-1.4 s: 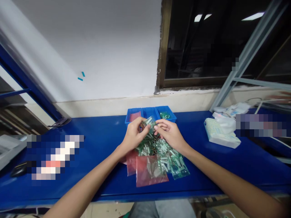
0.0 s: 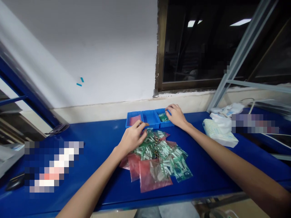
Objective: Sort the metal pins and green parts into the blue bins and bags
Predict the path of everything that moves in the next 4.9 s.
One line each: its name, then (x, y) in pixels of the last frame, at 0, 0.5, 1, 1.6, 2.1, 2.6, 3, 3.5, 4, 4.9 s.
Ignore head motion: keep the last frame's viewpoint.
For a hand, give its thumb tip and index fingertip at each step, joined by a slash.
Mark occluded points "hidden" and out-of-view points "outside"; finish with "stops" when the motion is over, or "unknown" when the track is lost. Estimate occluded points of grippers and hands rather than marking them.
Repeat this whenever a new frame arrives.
small pink bag of parts: hidden hidden hidden hidden hidden (137, 124) (141, 127) (149, 126) (157, 129) (153, 126)
left hand: (146, 130)/(149, 125) (146, 134)/(148, 134) (130, 136)/(145, 135) (134, 136)/(143, 135) unknown
right hand: (167, 111)/(164, 111) (161, 136)/(157, 134) (163, 134)/(160, 135) (155, 142)/(155, 144) (155, 142)/(152, 141) (153, 150)/(147, 139) (154, 151)/(147, 138) (156, 136)/(155, 122) (160, 128)/(158, 125) (160, 129)/(160, 130)

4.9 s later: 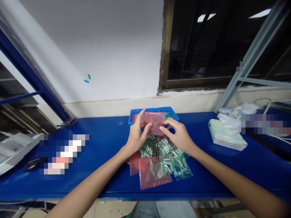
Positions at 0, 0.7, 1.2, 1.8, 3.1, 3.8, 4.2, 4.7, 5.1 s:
small pink bag of parts: (154, 124) (160, 127) (158, 122) (161, 129) (139, 115) (139, 117) stops
left hand: (150, 124)/(145, 109) (150, 131)/(158, 120) (153, 126)/(153, 127) (161, 136)/(161, 130) (138, 113)/(138, 109) (136, 119)/(140, 118) (140, 121)/(142, 120) (150, 143)/(146, 138) (151, 142)/(149, 138)
right hand: (161, 127)/(162, 128) (165, 122)/(164, 115) (166, 123)/(160, 127) (162, 125)/(166, 126) (142, 116)/(141, 109) (139, 119)/(141, 116) (151, 124)/(149, 124) (158, 137)/(156, 135) (157, 140)/(155, 140)

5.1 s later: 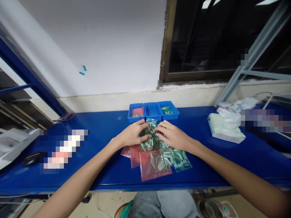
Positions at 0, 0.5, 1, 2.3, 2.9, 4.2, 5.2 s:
green bag of metal pins: (167, 158) (167, 158) (168, 152) hidden hidden hidden hidden
small metal pin: hidden hidden hidden hidden hidden (156, 121) (159, 106)
left hand: (151, 136)/(149, 132) (162, 175)/(157, 152) (163, 168)/(158, 148) (137, 125)/(140, 129) (152, 125)/(152, 125) (154, 124)/(158, 122) (144, 115)/(145, 115)
right hand: (157, 134)/(155, 134) (160, 129)/(159, 131) (171, 155)/(165, 135) (157, 126)/(157, 129) (156, 124)/(154, 124) (157, 123)/(157, 127) (160, 112)/(159, 113)

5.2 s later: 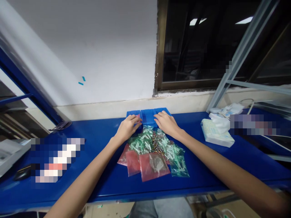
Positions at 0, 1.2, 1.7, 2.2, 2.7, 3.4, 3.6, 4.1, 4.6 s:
small green bag of metal pins: (148, 131) (148, 131) (148, 131) (148, 131) (148, 131) (150, 131) (150, 131) (151, 124) (151, 123)
left hand: (141, 123)/(142, 122) (141, 124)/(145, 121) (146, 130)/(148, 130) (146, 130)/(148, 130) (146, 130)/(147, 130) (147, 131)/(146, 128) (145, 131)/(148, 127) (150, 129)/(151, 120) (148, 126)/(147, 125)
right hand: (156, 119)/(155, 119) (160, 123)/(156, 122) (156, 135)/(156, 138) (156, 133)/(154, 136) (158, 132)/(155, 134) (154, 133)/(155, 136) (153, 130)/(155, 133) (155, 123)/(156, 121) (154, 125)/(153, 123)

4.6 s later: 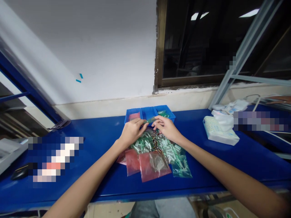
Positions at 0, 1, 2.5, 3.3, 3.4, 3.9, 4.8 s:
small green bag of metal pins: (151, 121) (150, 120) (163, 115) stops
small green bag of metal pins: hidden hidden (149, 132) (148, 135) (148, 135) (148, 133) (153, 122)
left hand: (147, 124)/(147, 123) (146, 122)/(149, 114) (145, 124)/(149, 120) (147, 131)/(150, 132) (146, 131)/(150, 132) (146, 129)/(147, 131) (146, 126)/(152, 121)
right hand: (154, 122)/(153, 121) (155, 121)/(154, 120) (170, 110)/(171, 105) (155, 131)/(155, 135) (155, 131)/(155, 135) (153, 129)/(153, 132) (154, 121)/(156, 116)

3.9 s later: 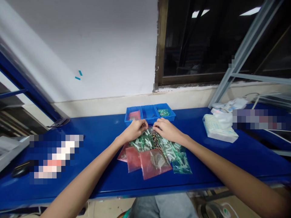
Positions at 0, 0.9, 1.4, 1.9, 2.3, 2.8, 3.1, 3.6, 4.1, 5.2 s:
small green bag of metal pins: (148, 130) (153, 120) (150, 118) (152, 120) (151, 117) (159, 112) (163, 104) (163, 112) stops
left hand: (146, 127)/(148, 129) (146, 124)/(152, 119) (147, 121)/(149, 115) (154, 127)/(152, 119) (147, 119)/(147, 109) (155, 121)/(157, 113) (159, 108)/(161, 103) (144, 117)/(148, 116) (145, 132)/(146, 133) (148, 124)/(149, 123)
right hand: (153, 127)/(153, 130) (155, 119)/(156, 114) (153, 121)/(153, 118) (154, 120)/(157, 123) (154, 119)/(152, 117) (161, 112)/(162, 111) (166, 103)/(164, 102) (168, 110)/(165, 111) (153, 129)/(153, 133) (150, 127)/(152, 133)

